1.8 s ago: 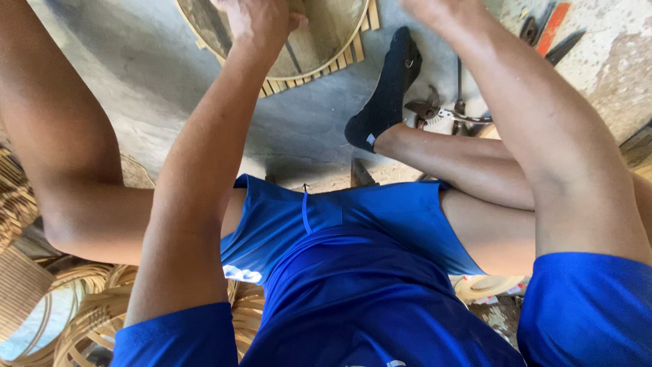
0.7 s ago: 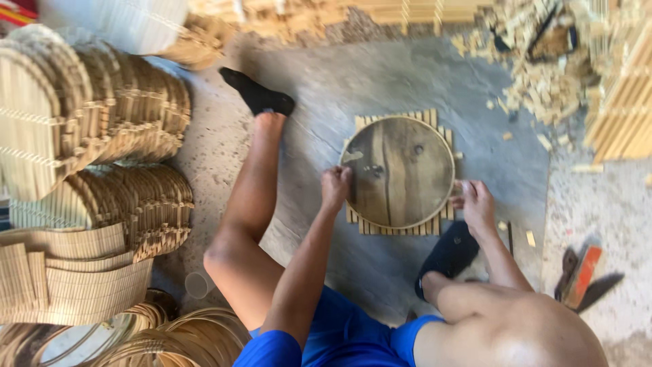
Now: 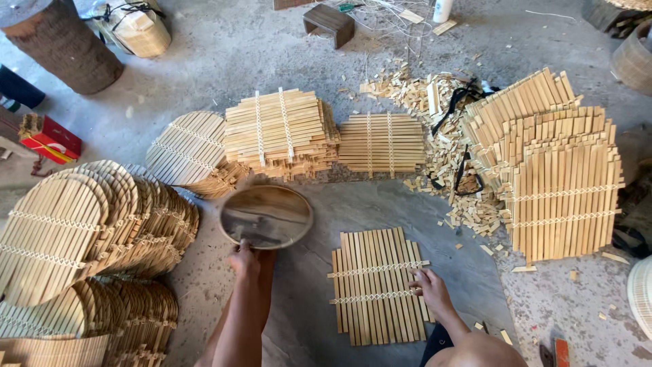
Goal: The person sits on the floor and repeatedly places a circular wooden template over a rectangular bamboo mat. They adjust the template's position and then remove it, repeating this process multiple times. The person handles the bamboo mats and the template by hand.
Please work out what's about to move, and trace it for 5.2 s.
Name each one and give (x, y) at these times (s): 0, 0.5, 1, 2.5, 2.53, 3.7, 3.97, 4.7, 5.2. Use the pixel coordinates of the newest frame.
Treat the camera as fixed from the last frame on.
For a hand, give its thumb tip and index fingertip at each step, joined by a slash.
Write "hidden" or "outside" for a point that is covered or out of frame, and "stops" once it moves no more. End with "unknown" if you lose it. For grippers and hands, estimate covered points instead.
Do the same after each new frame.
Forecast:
round wooden template: (266, 216) (250, 188) (250, 188) (250, 188) (250, 188) (250, 188) (250, 188) (257, 190) (359, 242)
bamboo slat mat: (379, 285) (373, 266) (372, 250) (271, 120) stops
left hand: (245, 236)/(244, 233) (328, 261)/(323, 261) (330, 247)/(334, 251) (493, 190)/(487, 180) (493, 190)/(489, 178) (300, 244)/(296, 238) (288, 235)/(289, 233) (246, 214)/(247, 214) (313, 244)/(316, 246)
right hand: (418, 272)/(411, 271) (431, 263)/(429, 264) (455, 267)/(449, 266) (455, 279)/(448, 278) (455, 279)/(448, 279) (435, 262)/(431, 263) (427, 257)/(424, 259) (429, 258)/(426, 259) (428, 254)/(422, 254)

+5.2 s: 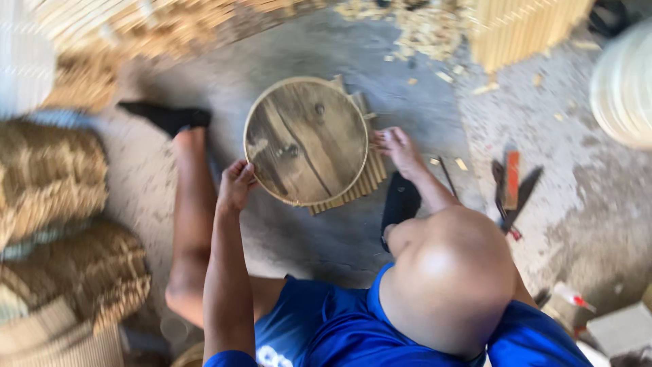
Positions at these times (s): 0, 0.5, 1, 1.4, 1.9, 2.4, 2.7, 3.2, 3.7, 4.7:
round wooden template: (307, 141) (319, 144) (320, 139) stops
small pencil stub: hidden hidden hidden hidden hidden hidden hidden hidden (392, 143) (401, 131)
left hand: (250, 165)/(255, 165) (269, 155)/(271, 152) (266, 156)/(262, 158) (259, 190)/(259, 187) (262, 184)/(263, 177) (264, 186)/(265, 181) (260, 184)/(261, 178) (270, 177)/(271, 171) (270, 175)/(273, 171) (263, 171)/(268, 171)
right hand: (389, 133)/(382, 134) (388, 138)/(384, 139) (395, 140)/(390, 138) (389, 151)/(389, 150) (376, 151)/(375, 149) (372, 149)/(371, 147) (376, 133)/(374, 131) (392, 142)/(390, 139) (392, 143)/(388, 137) (398, 131)/(398, 128)

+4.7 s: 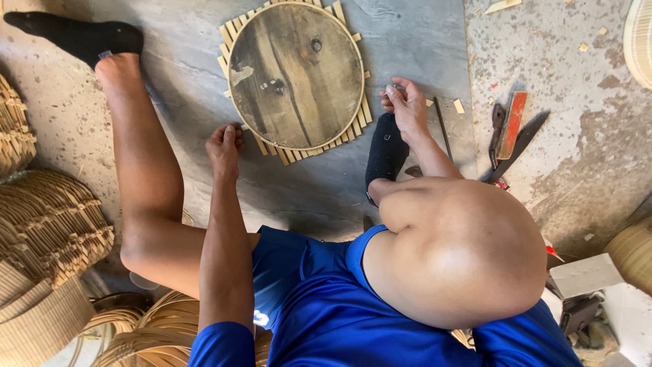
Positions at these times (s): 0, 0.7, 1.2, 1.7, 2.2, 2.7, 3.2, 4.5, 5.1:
round wooden template: (296, 75) (304, 74) (311, 68) (310, 72) (308, 71) (309, 78) (300, 86) (301, 92) (301, 94)
small pencil stub: (394, 88) (375, 82) (379, 79) (383, 77) (382, 75) hidden hidden (369, 83) (369, 76)
left hand: (231, 126)/(237, 125) (227, 113)/(229, 111) (235, 110)/(235, 109) (236, 112)/(235, 112) (236, 110)/(235, 109) (232, 112)/(233, 111) (234, 115)/(234, 114) (329, 122)/(297, 68) (283, 107)/(268, 87)
right hand: (391, 88)/(391, 83) (377, 77)/(378, 76) (383, 73)/(384, 73) (384, 73)/(384, 73) (382, 72)/(383, 72) (383, 75)/(384, 73) (373, 77)/(372, 76) (374, 82)/(375, 84) (370, 77)/(372, 80)

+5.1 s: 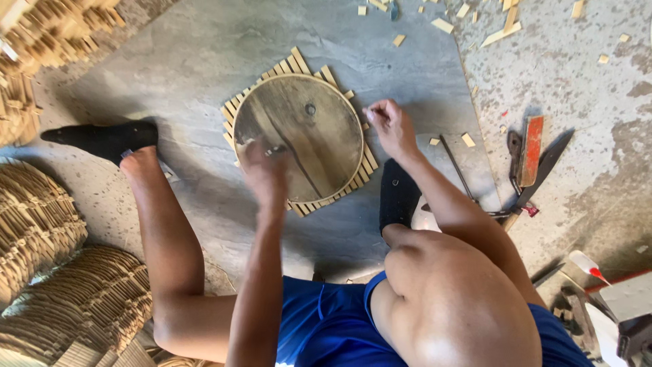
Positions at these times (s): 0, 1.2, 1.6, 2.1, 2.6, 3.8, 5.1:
round wooden template: (298, 139) (301, 133) (274, 113) (280, 120) (267, 122) (284, 135) (281, 137)
small pencil stub: (367, 111) (366, 108) (359, 124) (352, 141) (363, 125) (203, 160) hidden
left hand: (283, 156)/(264, 139) (242, 163)/(245, 163) (287, 130)/(259, 103) (306, 132)/(270, 95) (301, 134)/(256, 105) (294, 140)/(277, 110) (289, 146)/(272, 115)
right hand: (368, 113)/(371, 114) (371, 106)/(371, 105) (356, 139)/(360, 132) (358, 155)/(358, 147) (361, 125)/(363, 119) (200, 161)/(200, 154) (234, 84)/(231, 78)

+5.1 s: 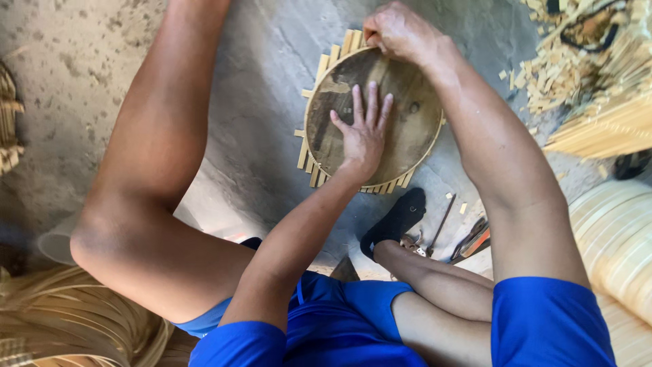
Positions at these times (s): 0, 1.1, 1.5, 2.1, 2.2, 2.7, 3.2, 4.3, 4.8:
round wooden template: (374, 117) (377, 115) (375, 116) (379, 120) (382, 132) (389, 129) (391, 126) (389, 132) (381, 127)
small pencil stub: hidden (445, 111) (440, 131) (461, 145) (441, 142) hidden hidden hidden (399, 187)
left hand: (373, 129)/(388, 94) (382, 157)/(385, 90) (380, 158)/(383, 91) (388, 155)/(388, 100) (389, 133)/(396, 100) (408, 143)/(409, 112) (410, 144)/(409, 111) (404, 155)/(409, 117) (392, 140)/(395, 104)
right hand: (371, 43)/(370, 36) (448, 112)/(454, 111) (441, 132)/(446, 134) (467, 147)/(469, 145) (446, 145)/(447, 141) (328, 183)/(328, 184) (324, 174)/(330, 173) (317, 113)/(318, 110) (399, 186)/(405, 184)

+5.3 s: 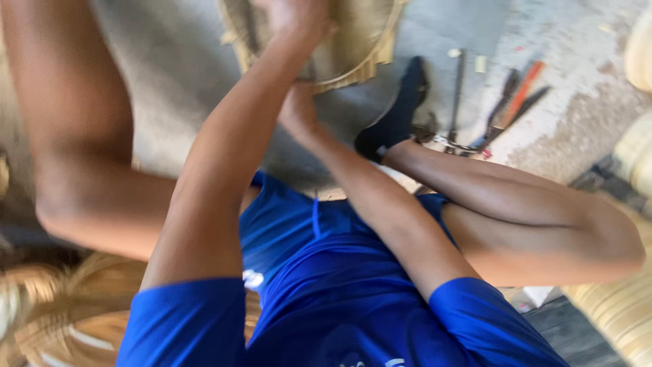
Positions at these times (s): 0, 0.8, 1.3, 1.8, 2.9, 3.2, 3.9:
round wooden template: (311, 15) (299, 3) outside outside outside outside outside
left hand: (329, 39)/outside (323, 48)/outside (327, 47)/outside (322, 43)/outside outside outside outside
right hand: (260, 91)/(269, 92) (314, 97)/(318, 99) (367, 65)/(370, 66) unknown

